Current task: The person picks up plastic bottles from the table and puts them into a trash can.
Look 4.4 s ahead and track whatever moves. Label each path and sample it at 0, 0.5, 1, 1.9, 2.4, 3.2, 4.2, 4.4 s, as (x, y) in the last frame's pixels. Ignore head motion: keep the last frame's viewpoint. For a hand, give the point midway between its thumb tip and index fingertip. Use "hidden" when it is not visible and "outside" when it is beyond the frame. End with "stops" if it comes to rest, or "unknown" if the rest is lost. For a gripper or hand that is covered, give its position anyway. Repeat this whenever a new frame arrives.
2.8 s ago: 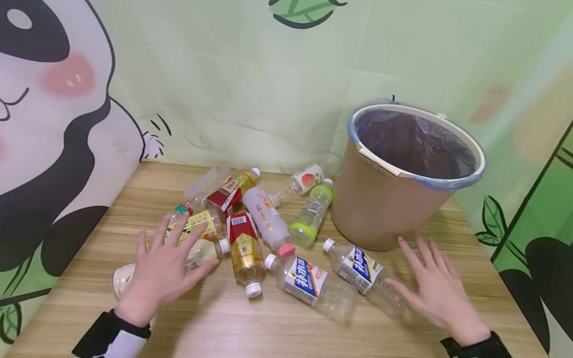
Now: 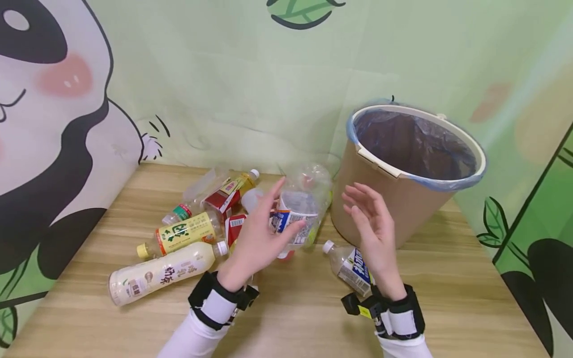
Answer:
clear bottle with blue and orange label: (298, 207) (290, 199) (295, 204) (309, 186) (337, 133) (414, 112) hidden hidden
left hand: (292, 199) (278, 191) (276, 191) (282, 180) (282, 178) (285, 183) (279, 186) unknown
right hand: (347, 194) (312, 205) (301, 210) (312, 191) (336, 145) (408, 115) (361, 169) unknown

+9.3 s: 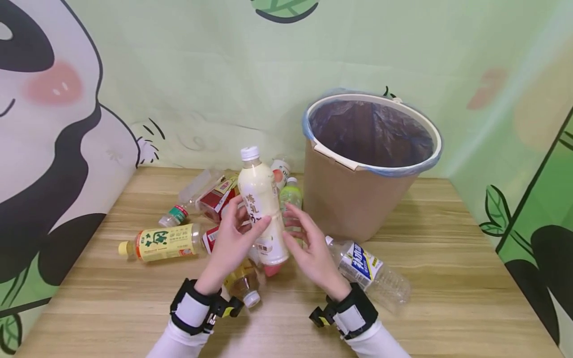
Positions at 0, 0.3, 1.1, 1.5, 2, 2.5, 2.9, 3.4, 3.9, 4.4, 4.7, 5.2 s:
cream milk tea bottle: (263, 208) (271, 212) (275, 203) (278, 185) (299, 132) (368, 83) (377, 96) (345, 142) (345, 142) hidden hidden hidden
left hand: (261, 204) (266, 205) (255, 199) (256, 197) (258, 197) (260, 199) (259, 199) (258, 199) (253, 200) (246, 206) (241, 213) (229, 220)
right hand: (281, 216) (278, 218) (281, 211) (284, 198) (304, 154) (360, 107) (371, 110) (369, 120) (357, 135) (319, 175) (299, 195) (283, 211)

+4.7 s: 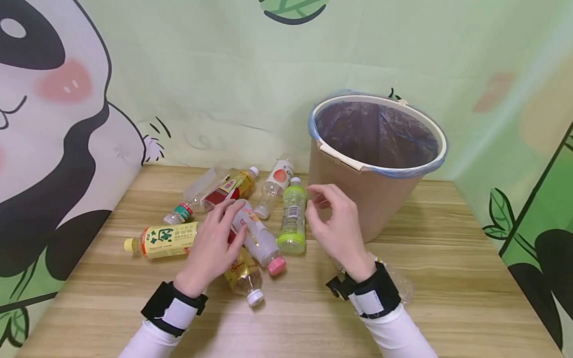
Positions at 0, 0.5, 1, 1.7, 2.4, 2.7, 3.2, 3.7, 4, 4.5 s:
clear bottle with white label and green band: (194, 196) (194, 196) (194, 196) (194, 196) (205, 187) (203, 182) (213, 161) hidden (279, 200) (290, 215)
left hand: (246, 212) (234, 219) (220, 198) (212, 179) (207, 186) (204, 180) (208, 162) (231, 176) (254, 194) (273, 209)
right hand: (304, 194) (288, 211) (282, 211) (273, 213) (273, 213) (275, 213) (284, 209) (291, 209) (292, 210) (296, 204)

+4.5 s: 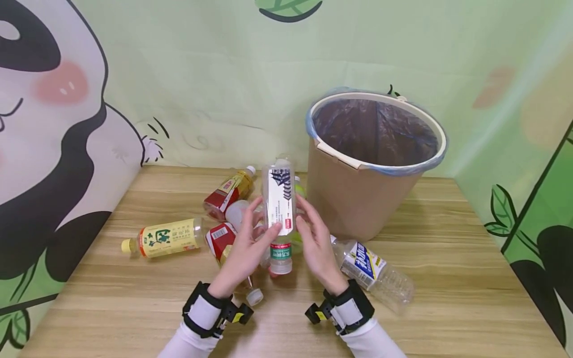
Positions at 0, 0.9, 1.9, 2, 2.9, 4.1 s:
clear bottle with white label and green band: (280, 216) (282, 218) (283, 219) (282, 218) (278, 188) (384, 103)
left hand: (271, 209) (270, 211) (264, 209) (264, 208) (262, 198) (266, 203)
right hand: (294, 204) (287, 207) (284, 211) (285, 212) (285, 180) (380, 96)

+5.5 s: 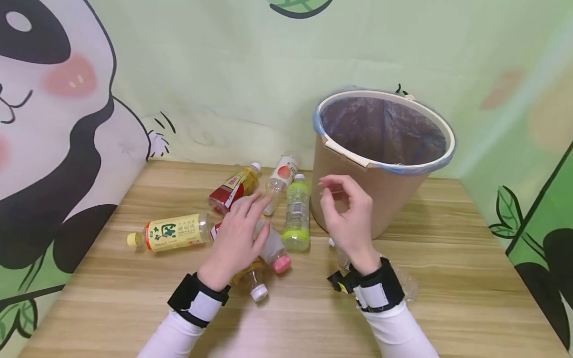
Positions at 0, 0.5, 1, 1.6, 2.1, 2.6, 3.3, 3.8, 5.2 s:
yellow-label bottle with yellow cap: (171, 233) (171, 233) (171, 233) (171, 233) (171, 233) (176, 231) (193, 213) (242, 199) (281, 207)
left hand: (267, 207) (259, 220) (240, 223) (205, 222) (196, 226) (194, 226) (205, 208) (246, 193) (268, 195)
right hand: (319, 185) (298, 208) (291, 215) (252, 216) (245, 218) (249, 217) (271, 215) (291, 205) (288, 201)

